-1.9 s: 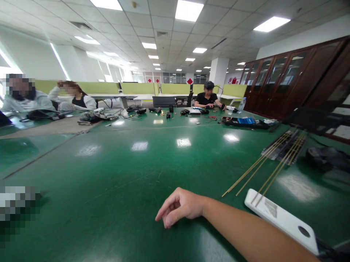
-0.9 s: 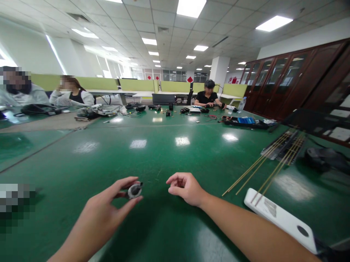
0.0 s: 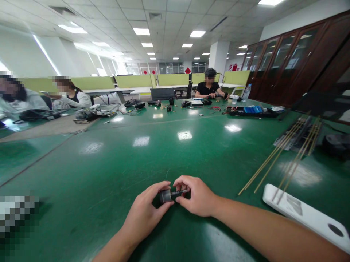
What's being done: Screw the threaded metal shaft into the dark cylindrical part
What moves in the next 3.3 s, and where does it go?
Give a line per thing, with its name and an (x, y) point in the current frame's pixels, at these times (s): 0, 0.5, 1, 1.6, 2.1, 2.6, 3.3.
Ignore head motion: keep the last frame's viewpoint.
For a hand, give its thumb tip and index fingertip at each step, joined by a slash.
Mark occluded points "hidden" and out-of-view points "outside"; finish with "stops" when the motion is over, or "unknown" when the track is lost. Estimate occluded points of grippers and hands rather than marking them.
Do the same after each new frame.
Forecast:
dark cylindrical part with silver band: (165, 196) (167, 199) (165, 200) (164, 199) (162, 198) (160, 197) (158, 196)
left hand: (168, 201)/(169, 184) (171, 203)/(172, 187) (168, 204)/(171, 193) (167, 203)/(169, 192) (166, 201)/(167, 190) (164, 200)/(165, 189) (162, 199)/(162, 188)
right hand: (179, 200)/(175, 189) (178, 201)/(175, 196) (179, 203)/(177, 200) (179, 202)/(178, 198) (179, 199)/(178, 197) (179, 197)/(179, 195) (181, 194)/(180, 193)

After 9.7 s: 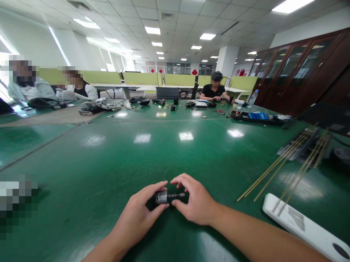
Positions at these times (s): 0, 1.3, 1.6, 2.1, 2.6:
left hand: (164, 203)/(165, 184) (169, 205)/(173, 193) (167, 207)/(170, 195) (167, 205)/(170, 193) (165, 204)/(168, 192)
right hand: (177, 203)/(173, 185) (178, 204)/(174, 199) stops

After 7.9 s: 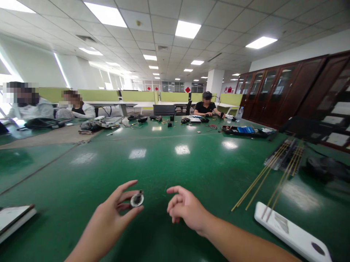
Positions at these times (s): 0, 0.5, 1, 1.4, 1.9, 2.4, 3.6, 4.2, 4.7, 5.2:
dark cylindrical part with silver band: (137, 200) (161, 194) (164, 198) (164, 198) (163, 199) (163, 199) (163, 199) (161, 198) stops
threaded metal shaft: (140, 194) (171, 190) (176, 196) (175, 196) (175, 197) (175, 197) (175, 198) (174, 196) (172, 195) (172, 193)
left hand: (142, 206)/(136, 185) (163, 198)/(165, 188) (165, 203)/(168, 194) (165, 201)/(168, 194) (164, 202)/(168, 195) (165, 202)/(168, 195) (164, 203)/(166, 195) (163, 202)/(165, 194) (162, 200)/(164, 192) (161, 200)/(163, 191)
right hand: (172, 214)/(169, 193) (175, 202)/(171, 185) (173, 200)/(170, 196) (171, 200)/(170, 198) (171, 200)/(170, 199) (171, 200)/(170, 199) (172, 200)/(171, 199) (170, 200)/(171, 198) (172, 197)/(173, 197) (172, 196)/(174, 196)

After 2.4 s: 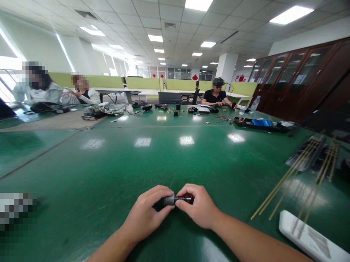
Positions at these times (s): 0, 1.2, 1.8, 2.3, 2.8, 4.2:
dark cylindrical part with silver band: (169, 200) (168, 201) (167, 199) (165, 197) (165, 196) (162, 195)
threaded metal shaft: (183, 199) (183, 199) (182, 197) (180, 195) (179, 194) (177, 193)
left hand: (171, 204)/(174, 195) (169, 205)/(172, 196) (168, 203)/(171, 195) (168, 201)/(170, 192) (166, 201)/(168, 191) (164, 200)/(166, 189)
right hand: (179, 202)/(177, 201) (179, 202)/(178, 201) (178, 201)/(178, 199) (179, 199)/(180, 198) (180, 197)/(182, 197) (182, 195)/(184, 195)

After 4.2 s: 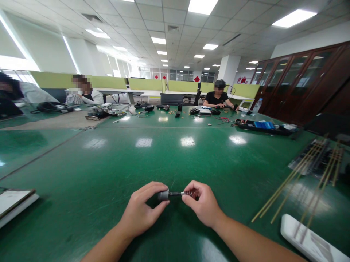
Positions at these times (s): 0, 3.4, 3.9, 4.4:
right hand: (183, 196)/(185, 195) (180, 226)/(170, 223) (179, 230)/(170, 226) (180, 209)/(177, 193)

